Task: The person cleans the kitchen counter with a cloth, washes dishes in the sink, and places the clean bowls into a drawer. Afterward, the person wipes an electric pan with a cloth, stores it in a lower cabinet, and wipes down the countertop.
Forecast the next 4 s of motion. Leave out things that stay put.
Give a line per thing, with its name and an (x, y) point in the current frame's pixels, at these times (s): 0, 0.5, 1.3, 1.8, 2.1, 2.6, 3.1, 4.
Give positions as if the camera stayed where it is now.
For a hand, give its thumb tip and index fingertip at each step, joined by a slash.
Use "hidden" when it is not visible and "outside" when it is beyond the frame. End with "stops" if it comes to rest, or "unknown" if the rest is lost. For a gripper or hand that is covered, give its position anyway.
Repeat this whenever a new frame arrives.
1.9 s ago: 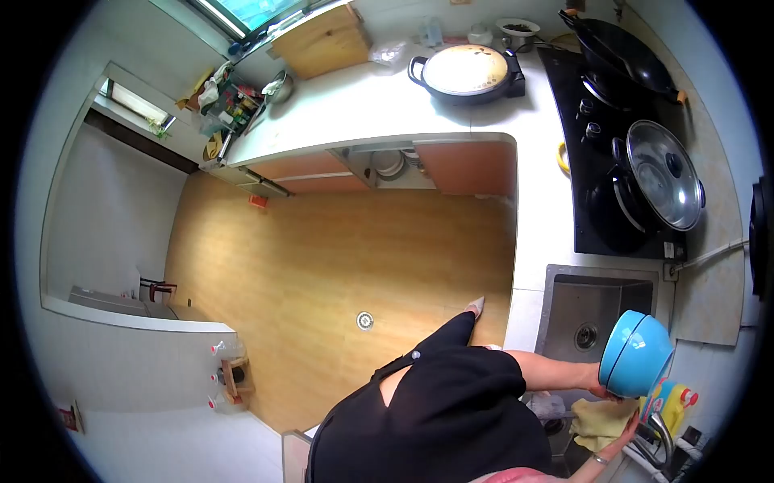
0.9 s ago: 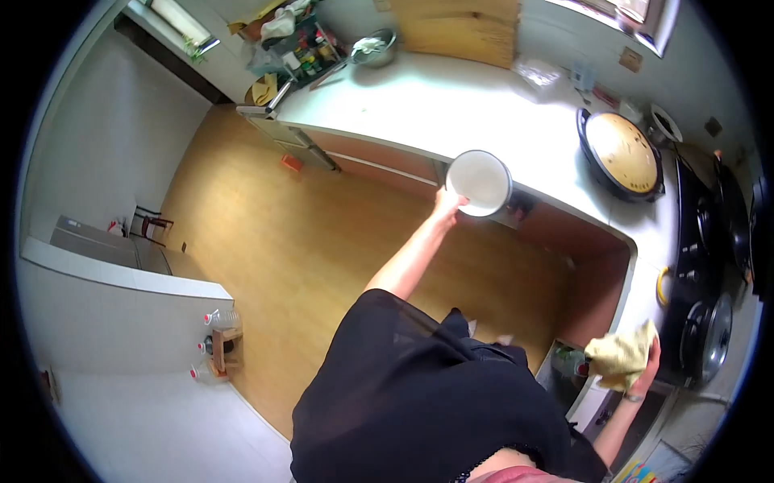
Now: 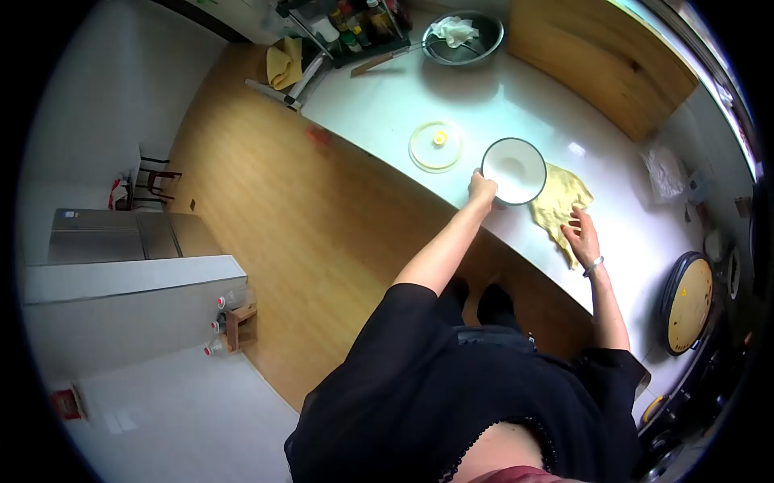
stack of blue bowls with white insides: (514, 171) (511, 150) (499, 123) stops
white gauze cloth: (455, 31) (455, 31) (455, 31) (455, 31) (455, 31) (455, 31) (455, 31) outside
left hand: (489, 187)/(483, 171) (482, 150)/(485, 140) (437, 168)/(448, 125) (430, 77)/(421, 79) (429, 57)/(431, 56) (437, 65)/(436, 60) (439, 59)/(437, 54) outside
right hand: (564, 228)/(573, 209) (536, 219)/(544, 205) unknown

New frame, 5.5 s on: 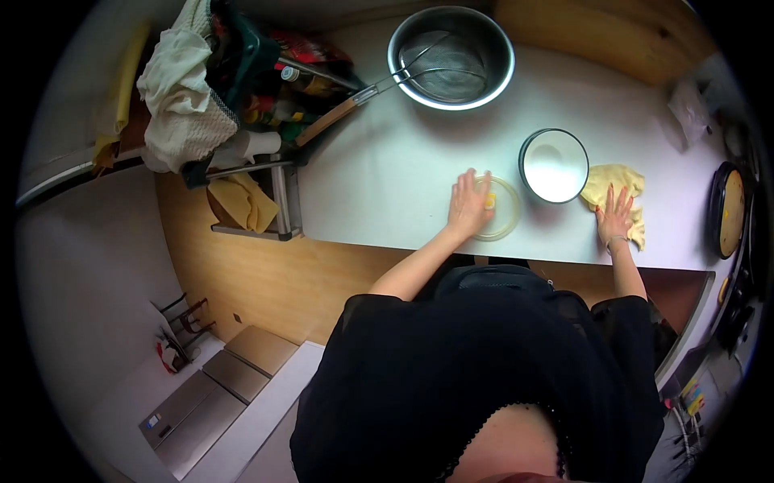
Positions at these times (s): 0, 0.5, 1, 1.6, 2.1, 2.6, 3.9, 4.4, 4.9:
stack of blue bowls with white insides: (554, 165) (554, 165) (554, 165) (554, 165) (549, 150) (543, 64) (538, 58) stops
yellow cleaning cloth: hidden (614, 194) (617, 195) (619, 197) (619, 197) (619, 197) (612, 196) (639, 118) (529, 154)
clear round lid with yellow valve: (490, 208) (474, 200) (543, 166) (553, 167) (550, 147) (544, 61) (541, 55) stops
stainless steel basin: (450, 58) (450, 58) (450, 58) (450, 58) (450, 58) (444, 48) (417, 38) stops
wire strainer with wooden handle: (433, 70) (433, 70) (433, 70) (433, 70) (433, 70) (430, 63) (399, 55) stops
left hand: (488, 207)/(486, 177) (461, 194)/(460, 191) (527, 172)/(521, 170) (544, 172)/(514, 141) (546, 149)/(532, 127) (487, 82)/(489, 80) (483, 169)/(474, 148) (493, 194)/(488, 166) (489, 194)/(477, 165)

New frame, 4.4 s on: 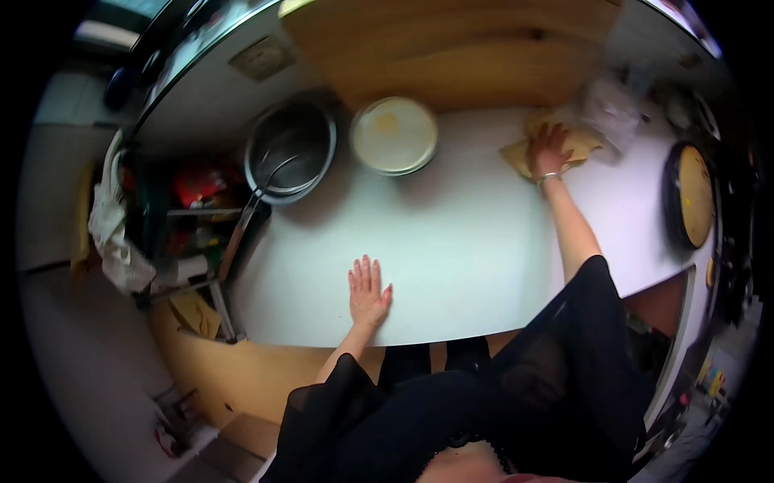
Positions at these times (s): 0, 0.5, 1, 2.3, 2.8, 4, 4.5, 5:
yellow cleaning cloth: (550, 146) (413, 240) (266, 262) (409, 274) (347, 250) (575, 184) (570, 182) (565, 169)
clear plastic bag: (612, 112) (612, 112) (612, 112) (612, 112) (612, 112) (489, 85) (510, 88) (466, 131)
translucent plastic bowl of sauce: hidden hidden hidden hidden hidden (481, 49) (488, 62) (439, 112)
left hand: (388, 287)/(374, 262) (381, 290)/(360, 266) (280, 347)/(261, 339) (317, 294)/(310, 282) (319, 284)/(309, 265) (460, 68)/(467, 69) (485, 78)/(488, 78) (440, 134)/(447, 131)
right hand: (532, 145)/(545, 126) (404, 273)/(391, 241) (258, 278)/(251, 263) (400, 303)/(399, 282) (349, 292)/(337, 263) (565, 216)/(573, 183) (555, 221)/(564, 184) (563, 206)/(565, 172)

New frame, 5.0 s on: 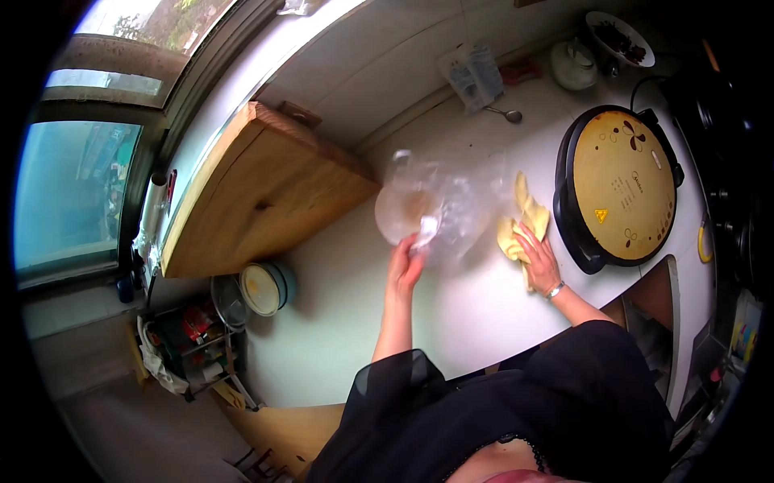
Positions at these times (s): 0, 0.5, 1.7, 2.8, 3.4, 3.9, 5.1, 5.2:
yellow cleaning cloth: (522, 227) (416, 147) (504, 167) (505, 168) (497, 170) (469, 178) (494, 181) (495, 177)
clear plastic bag: (438, 215) (401, 278) (447, 169) (432, 161) (417, 141) (412, 249) (432, 334) (432, 334)
translucent plastic bowl of sauce: (409, 213) (374, 285) (397, 140) (415, 137) (446, 138) stops
left hand: (412, 237)/(417, 231) (374, 307)/(379, 299) (403, 157)/(417, 152) (397, 182)/(400, 176) (387, 149)/(370, 148) (358, 286)/(354, 274) (281, 291)/(231, 281) (299, 299)/(241, 279)
right hand: (527, 260)/(518, 235) (409, 176)/(402, 156) (471, 199)/(487, 156) (473, 198)/(486, 165) (470, 199)/(481, 163) (470, 199)/(474, 161) (484, 201)/(488, 165) (483, 201)/(489, 166)

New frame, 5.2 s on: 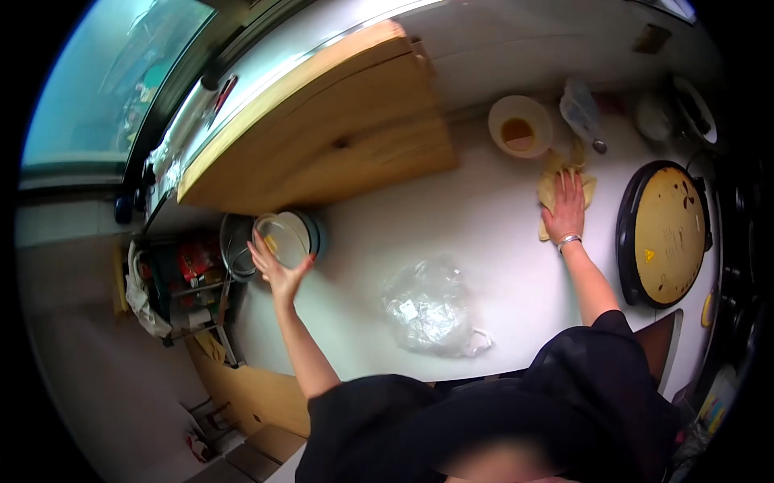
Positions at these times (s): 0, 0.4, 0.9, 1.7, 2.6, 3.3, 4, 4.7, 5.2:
clear round lid with yellow valve: (281, 242) (522, 131) (518, 127) (524, 141) stops
wire strainer with wooden handle: (237, 256) (237, 256) (237, 256) (237, 256) (237, 256) (237, 256) (237, 256) (237, 256) (255, 258)
clear plastic bag: (433, 309) (433, 309) (433, 309) (433, 309) (363, 429) (227, 391) (203, 365) hidden hidden
left hand: (332, 269)/(271, 234) (541, 172)/(516, 100) (545, 162)/(534, 102) (455, 283)/(451, 226) (345, 422)/(346, 421) (229, 397)/(224, 400) (209, 351)/(199, 357) (213, 350)/(208, 351) (218, 355)/(209, 362)

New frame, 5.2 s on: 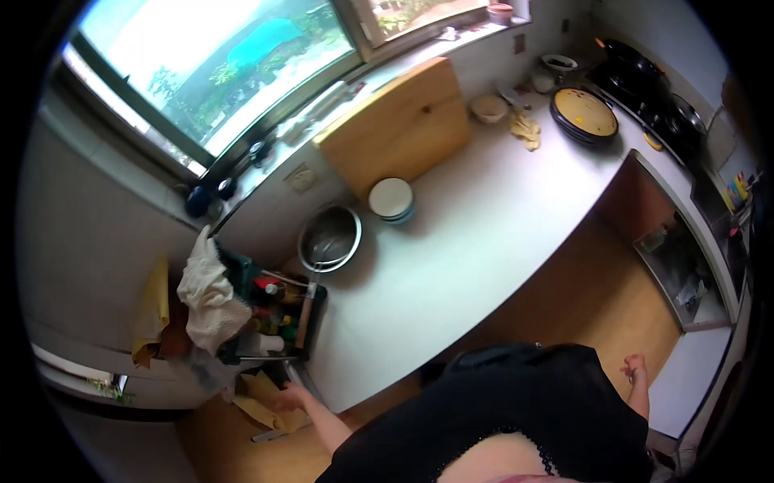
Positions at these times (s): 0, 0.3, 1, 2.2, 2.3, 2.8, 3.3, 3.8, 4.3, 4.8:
yellow cleaning cloth: (525, 129) (525, 129) (525, 129) (546, 149) (546, 149) (549, 151) (549, 151) (551, 153) (550, 150) hidden
metal spoon: (525, 104) (525, 104) (525, 104) (525, 104) (527, 104) (533, 102) (510, 81) (409, 183) (446, 145) (446, 145)
left hand: (282, 384)/(269, 399) (319, 332)/(294, 333) (525, 156)/(525, 141) (526, 102)/(526, 97) (526, 102)/(526, 99) (531, 103)/(531, 102) (509, 90)/(507, 88) (401, 193)/(396, 190) (523, 113)/(522, 116) (515, 97)/(510, 96)
right hand: (628, 357)/(627, 357) (645, 281)/(644, 278) (546, 149)/(537, 126) (563, 164)/(552, 152) stops

